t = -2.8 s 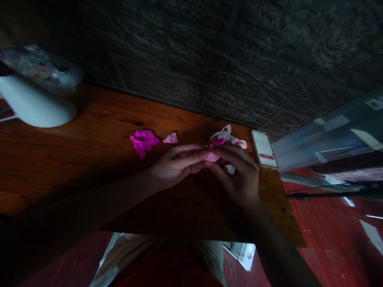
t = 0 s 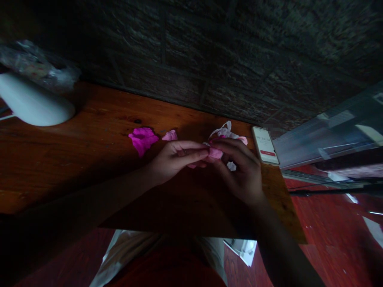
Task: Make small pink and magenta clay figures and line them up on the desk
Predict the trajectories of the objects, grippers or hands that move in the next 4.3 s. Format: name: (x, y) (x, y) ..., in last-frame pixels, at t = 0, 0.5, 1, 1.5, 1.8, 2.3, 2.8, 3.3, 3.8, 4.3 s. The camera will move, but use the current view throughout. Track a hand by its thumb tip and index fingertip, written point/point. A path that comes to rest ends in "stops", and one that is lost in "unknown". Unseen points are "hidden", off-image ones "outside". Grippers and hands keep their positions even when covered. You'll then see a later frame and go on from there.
small pink clay piece: (215, 153) (211, 160) (212, 163) (214, 165) (211, 169) (209, 166) (219, 156) (213, 145) stops
larger pink clay piece: (193, 166) hidden hidden hidden hidden hidden hidden (193, 159) (198, 150) (196, 148)
left hand: (211, 155)/(212, 150) (213, 162)/(215, 157) (209, 160)/(215, 157) (210, 166)/(223, 164) (212, 168)/(217, 165) (211, 166)/(221, 159) (207, 150)/(215, 152) (199, 170)/(201, 161) (206, 163)/(206, 149) (206, 157)/(206, 145)
right hand: (211, 159)/(208, 146) (205, 165)/(201, 152) (203, 169)/(201, 153) (203, 170)/(201, 156) (199, 174)/(197, 159) (199, 172)/(196, 156) (210, 162)/(210, 146) (209, 145)/(203, 136) (213, 149)/(210, 137) (212, 150)/(210, 136)

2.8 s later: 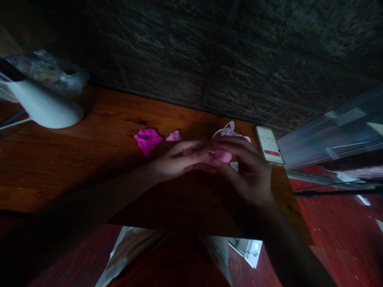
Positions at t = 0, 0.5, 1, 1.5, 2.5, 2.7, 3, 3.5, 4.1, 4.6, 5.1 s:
small pink clay piece: (223, 156) (217, 146) (216, 144) (217, 146) (207, 150) (208, 152) (208, 151) (214, 149) (208, 154) (208, 150) (207, 161)
larger pink clay piece: hidden (197, 159) (202, 150) (200, 148) (192, 158) (190, 157) (191, 156) (184, 141) (188, 147) (182, 137) (191, 133)
left hand: (211, 151)/(219, 153) (203, 170)/(204, 161) (210, 163)/(210, 149) (210, 157)/(210, 145) (209, 142)/(205, 154) (207, 146)/(203, 154) (205, 145)/(203, 153) (205, 140)/(205, 142) (214, 152)/(212, 149) (204, 136)/(201, 136) (201, 132)/(197, 131)
right hand: (214, 162)/(214, 146) (212, 146)/(207, 136) (217, 150)/(214, 137) (215, 150)/(213, 137) (205, 157)/(202, 144) (205, 158)/(201, 143) (206, 157)/(202, 144) (207, 155)/(205, 146) (203, 156)/(199, 147) (205, 154)/(201, 147) (206, 165)/(198, 152)

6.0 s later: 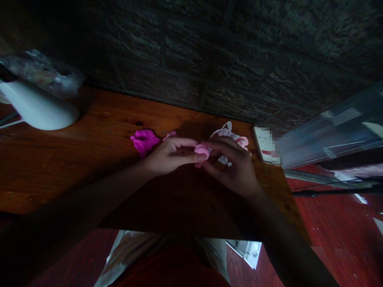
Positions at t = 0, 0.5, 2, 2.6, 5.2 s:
larger pink clay piece: (202, 151) (204, 147) (207, 147) (203, 149) (213, 163)
left hand: (208, 158)/(209, 154) (208, 154)/(210, 153) (209, 151)/(212, 149) (216, 158)/(213, 153) unknown
right hand: (203, 161)/(199, 145) (202, 159)/(202, 143) (199, 160)/(202, 140) (197, 159)/(193, 139) (194, 181)/(195, 151)

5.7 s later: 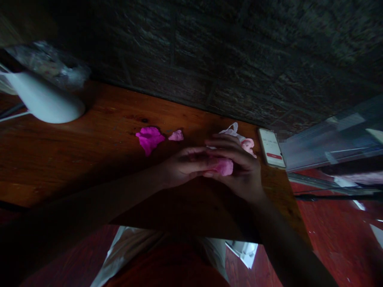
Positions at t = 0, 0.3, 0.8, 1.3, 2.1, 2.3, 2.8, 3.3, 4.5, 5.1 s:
larger pink clay piece: (224, 167) (218, 161) (212, 158) (210, 163) (208, 153) (209, 150) (214, 146) (208, 147) (212, 147) (209, 156)
left hand: (221, 163)/(223, 155) (225, 161)/(221, 158) (222, 168)/(220, 164) (221, 156)/(220, 159) (224, 160)/(222, 161) (222, 156)/(219, 156) (216, 152)/(218, 145) (216, 149)/(215, 138) (213, 143)/(215, 141) (217, 157)/(216, 149)
right hand: (202, 172)/(204, 151) (205, 161)/(201, 148) (205, 161)/(200, 144) (198, 163)/(197, 151) (199, 162)/(197, 145) (206, 156)/(203, 144) (215, 154)/(213, 136) (209, 158)/(210, 139) (206, 156)/(210, 137) (202, 164)/(203, 149)

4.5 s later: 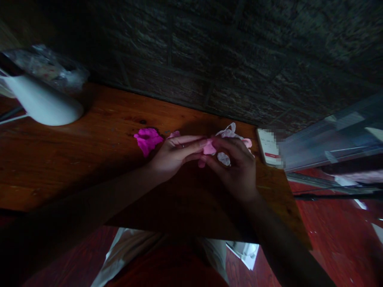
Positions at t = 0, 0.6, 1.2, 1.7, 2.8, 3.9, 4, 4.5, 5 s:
larger pink clay piece: (209, 147) (208, 157) (210, 157) (211, 154) (208, 152) (212, 155) (214, 155) (210, 155) (211, 150)
left hand: (211, 143)/(213, 141) (215, 157)/(214, 149) (214, 155)/(216, 151) (219, 159)/(218, 157) (216, 161)/(216, 150) (214, 154)/(215, 149) (215, 153)/(215, 150) (213, 148)/(214, 148) (220, 158)/(216, 151)
right hand: (205, 157)/(208, 138) (200, 164)/(201, 149) (199, 166)/(202, 148) (202, 163)/(203, 147) (202, 160)/(205, 138) (202, 164)/(206, 144) (203, 163)/(206, 147) (200, 162)/(202, 145) (208, 152)/(206, 137)

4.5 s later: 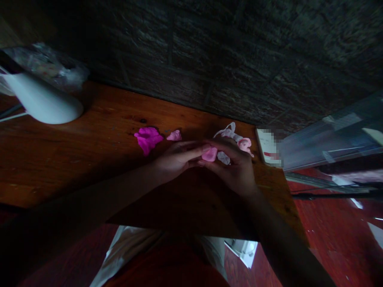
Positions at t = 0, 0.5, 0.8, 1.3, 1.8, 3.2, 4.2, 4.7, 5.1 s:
left hand: (213, 147)/(213, 147) (220, 156)/(216, 150) (217, 152)/(215, 147) (213, 148)/(215, 148) (213, 145)/(213, 147) (212, 149)/(213, 140) (217, 161)/(218, 153) (221, 163)/(219, 153) (216, 151)/(217, 146)
right hand: (200, 161)/(202, 143) (207, 151)/(206, 136) (206, 150)/(207, 135) (200, 156)/(203, 138) (205, 162)/(205, 137) (202, 165)/(206, 138) (200, 166)/(202, 149) (207, 155)/(206, 144) (208, 154)/(210, 139)

